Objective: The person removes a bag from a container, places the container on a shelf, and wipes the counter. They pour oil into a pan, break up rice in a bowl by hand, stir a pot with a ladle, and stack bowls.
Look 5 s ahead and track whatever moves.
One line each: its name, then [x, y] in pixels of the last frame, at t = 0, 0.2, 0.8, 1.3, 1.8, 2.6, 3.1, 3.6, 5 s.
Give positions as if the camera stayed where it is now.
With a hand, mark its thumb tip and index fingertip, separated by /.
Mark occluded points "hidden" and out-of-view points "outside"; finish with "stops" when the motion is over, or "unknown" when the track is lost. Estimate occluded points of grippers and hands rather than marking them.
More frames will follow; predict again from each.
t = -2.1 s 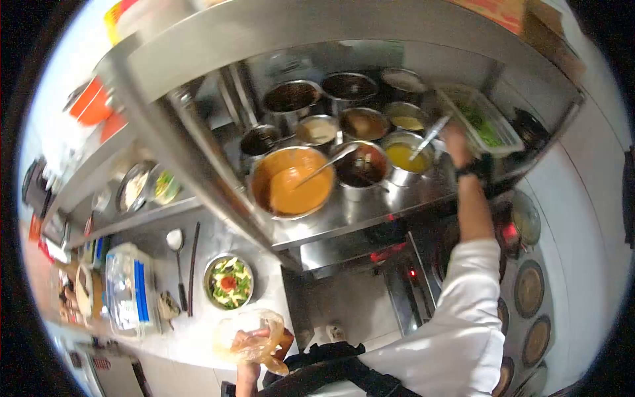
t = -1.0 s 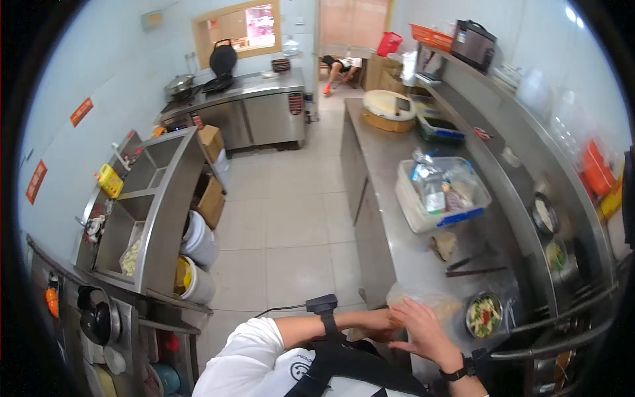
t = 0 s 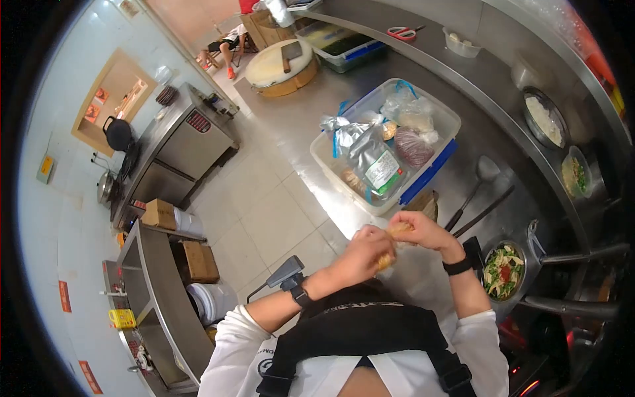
plastic bag of red chili powder: [391, 248] [385, 208] [393, 147] [406, 146] [410, 128] [402, 129] [398, 119] [411, 150] [411, 154]
left hand: [389, 258]/[391, 256] [379, 202]/[380, 188] [388, 146]/[393, 135] [402, 138]/[404, 136] [405, 110]/[409, 110] [396, 144]/[408, 131] [381, 127]/[390, 117] [408, 156]/[411, 147] [375, 169]/[381, 151]
right hand: [394, 239]/[388, 228] [387, 214]/[391, 194] [382, 155]/[393, 136] [412, 141]/[411, 138] [418, 124]/[417, 125] [443, 50]/[441, 46] [445, 62]/[444, 60] [449, 125]/[452, 122] [499, 269]/[504, 261]

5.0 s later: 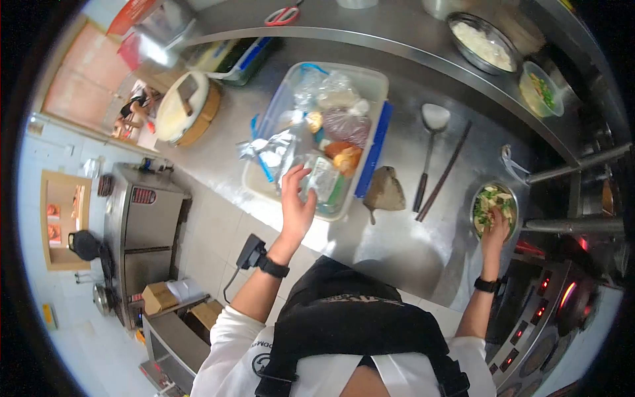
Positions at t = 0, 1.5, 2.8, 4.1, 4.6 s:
clear plastic bin with blue latches: [317, 141] [370, 311] hidden hidden hidden
left hand: [311, 192]/[309, 171] [296, 334]/[315, 332] unknown
right hand: [488, 221]/[491, 211] outside unknown

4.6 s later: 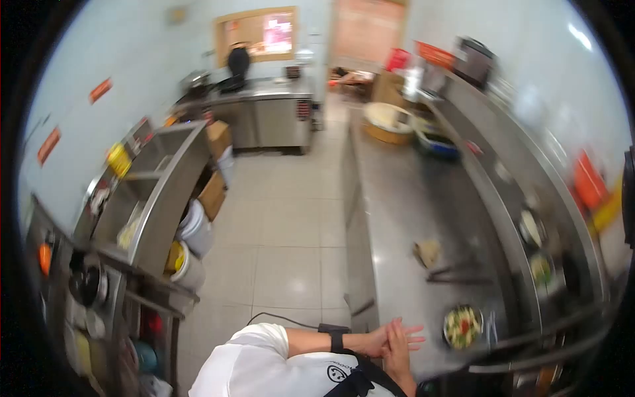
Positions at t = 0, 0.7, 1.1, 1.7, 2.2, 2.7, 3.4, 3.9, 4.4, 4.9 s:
brownish cleaning rag: [428, 253] [417, 209] [363, 158] [388, 143] [399, 157] stops
black electric griddle lid: [238, 61] [238, 61] [238, 61] [238, 61] [238, 61] [238, 61] [236, 58] [234, 55] [228, 76] [218, 54]
left hand: [402, 317]/[419, 329] [300, 238]/[303, 247] [306, 180]/[306, 185] [290, 140]/[290, 145] [282, 107]/[285, 112] [248, 98]/[251, 101] unknown
right hand: [389, 347]/[395, 328] [406, 210]/[413, 205] [375, 162]/[373, 156] [381, 143]/[385, 140] [359, 132]/[363, 130] [281, 42]/[280, 41] unknown

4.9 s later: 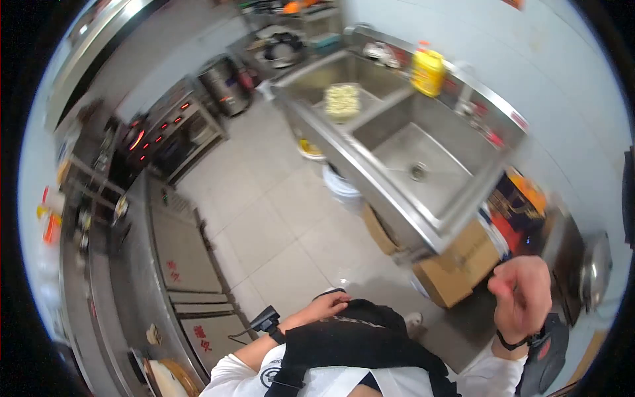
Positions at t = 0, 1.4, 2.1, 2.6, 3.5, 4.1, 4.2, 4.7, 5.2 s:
large cooking oil bottle: hidden hidden hidden hidden [142, 189] [126, 152] [123, 150] [109, 162] [107, 165]
red bottle cap: hidden hidden hidden hidden [143, 188] [122, 151] [120, 145] [104, 156] [103, 163]
left hand: [346, 304]/[350, 297] [141, 171]/[146, 169] [133, 159]/[134, 161] [141, 177]/[141, 178] [142, 176]/[142, 178] [138, 174]/[137, 176] [137, 173]/[136, 175] [116, 156]/[109, 166] unknown
right hand: [489, 285]/[503, 276] [134, 149]/[130, 149] [134, 163]/[134, 164] [147, 194]/[148, 196] [144, 188]/[144, 188] [122, 150]/[123, 149] [119, 143]/[119, 141] [104, 153]/[106, 152] [104, 163]/[101, 163]

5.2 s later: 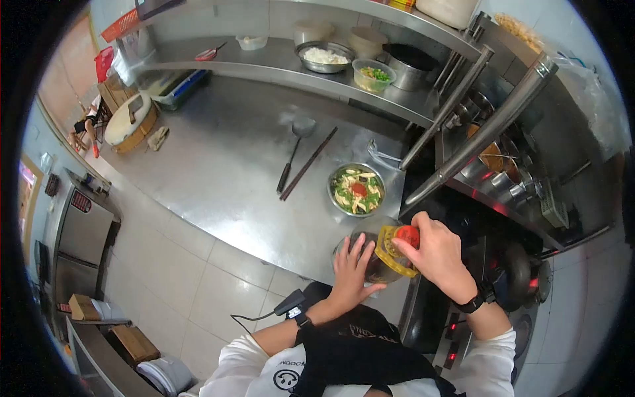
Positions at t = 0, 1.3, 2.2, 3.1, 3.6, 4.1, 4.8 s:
large cooking oil bottle: [377, 252] [376, 260] [410, 263] [466, 265] [475, 256] [478, 252] [481, 252]
red bottle cap: [407, 236] [400, 252] [490, 245] [533, 269] [539, 263] stops
right hand: [399, 242]/[419, 226] [411, 254]/[405, 235] [468, 250]/[457, 228] [528, 273]/[533, 268] [537, 263]/[540, 263] stops

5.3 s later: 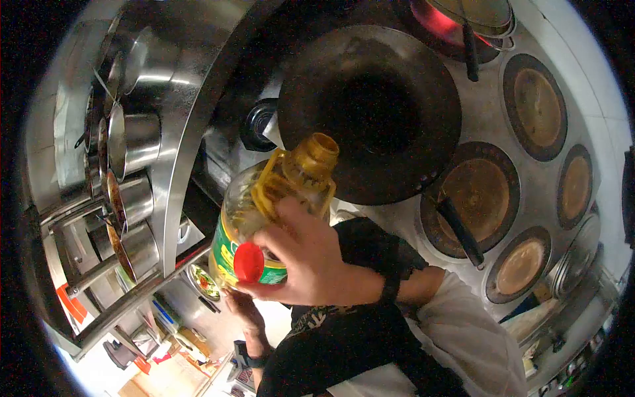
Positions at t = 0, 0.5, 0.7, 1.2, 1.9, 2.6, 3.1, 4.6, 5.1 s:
large cooking oil bottle: [270, 216] [277, 260] [263, 300] [230, 383] [191, 346] [187, 338] stops
red bottle cap: [248, 262] [232, 368] outside outside [180, 376] [214, 337] [207, 341] hidden hidden
steel bowl of white rice: [128, 289] [128, 289] [128, 289] [128, 289] [128, 289] [128, 289] [127, 289] [214, 381] [217, 379]
left hand: [220, 293]/[227, 273] [260, 304]/[278, 288] [266, 326]/[281, 311] [286, 369]/[281, 363] [255, 376]/[256, 371] [232, 363]/[232, 359] [226, 367]/[227, 363] [222, 393]/[220, 381] [225, 392]/[221, 379]
right hand: [246, 277]/[259, 243] [239, 380]/[223, 368] outside outside [185, 374]/[179, 368] [213, 324]/[207, 317] [133, 304]/[137, 298] [222, 388]/[208, 383] [217, 380]/[213, 381]

